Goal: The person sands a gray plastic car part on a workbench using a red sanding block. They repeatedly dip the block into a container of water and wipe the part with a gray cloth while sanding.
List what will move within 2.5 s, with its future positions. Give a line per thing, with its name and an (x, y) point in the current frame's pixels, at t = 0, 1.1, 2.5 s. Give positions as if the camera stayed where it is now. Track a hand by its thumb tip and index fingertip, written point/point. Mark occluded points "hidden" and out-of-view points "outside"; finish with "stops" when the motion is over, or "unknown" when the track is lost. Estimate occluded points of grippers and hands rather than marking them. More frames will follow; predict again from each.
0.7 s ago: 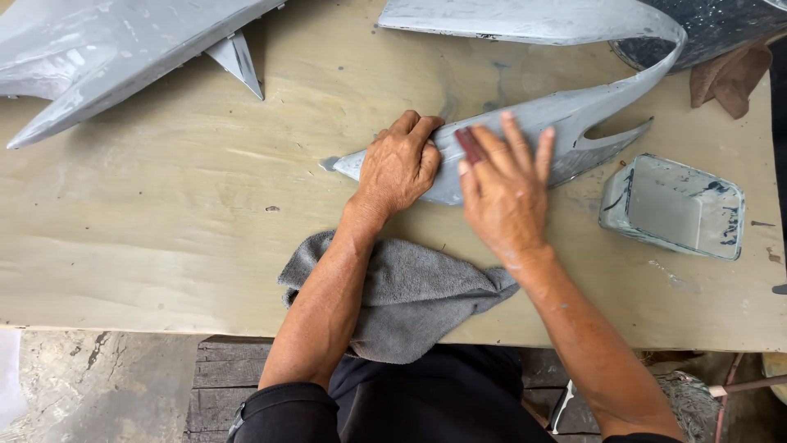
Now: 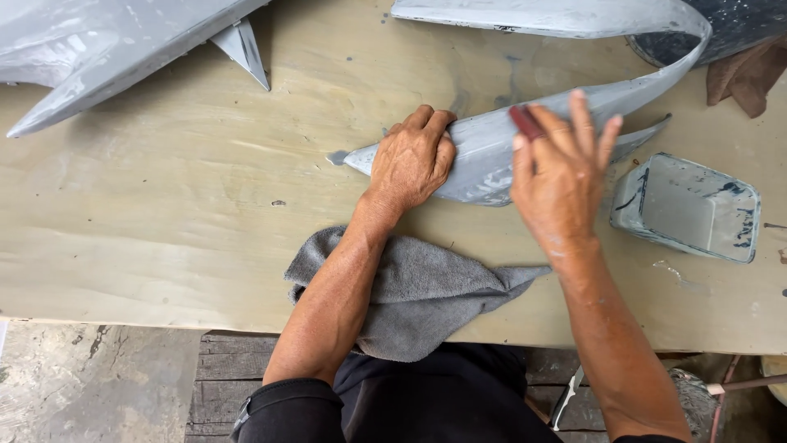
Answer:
red sanding block: (525, 123) (473, 155) (471, 165)
right hand: (520, 134)/(523, 127) (467, 168)/(468, 154) (466, 178)/(462, 152)

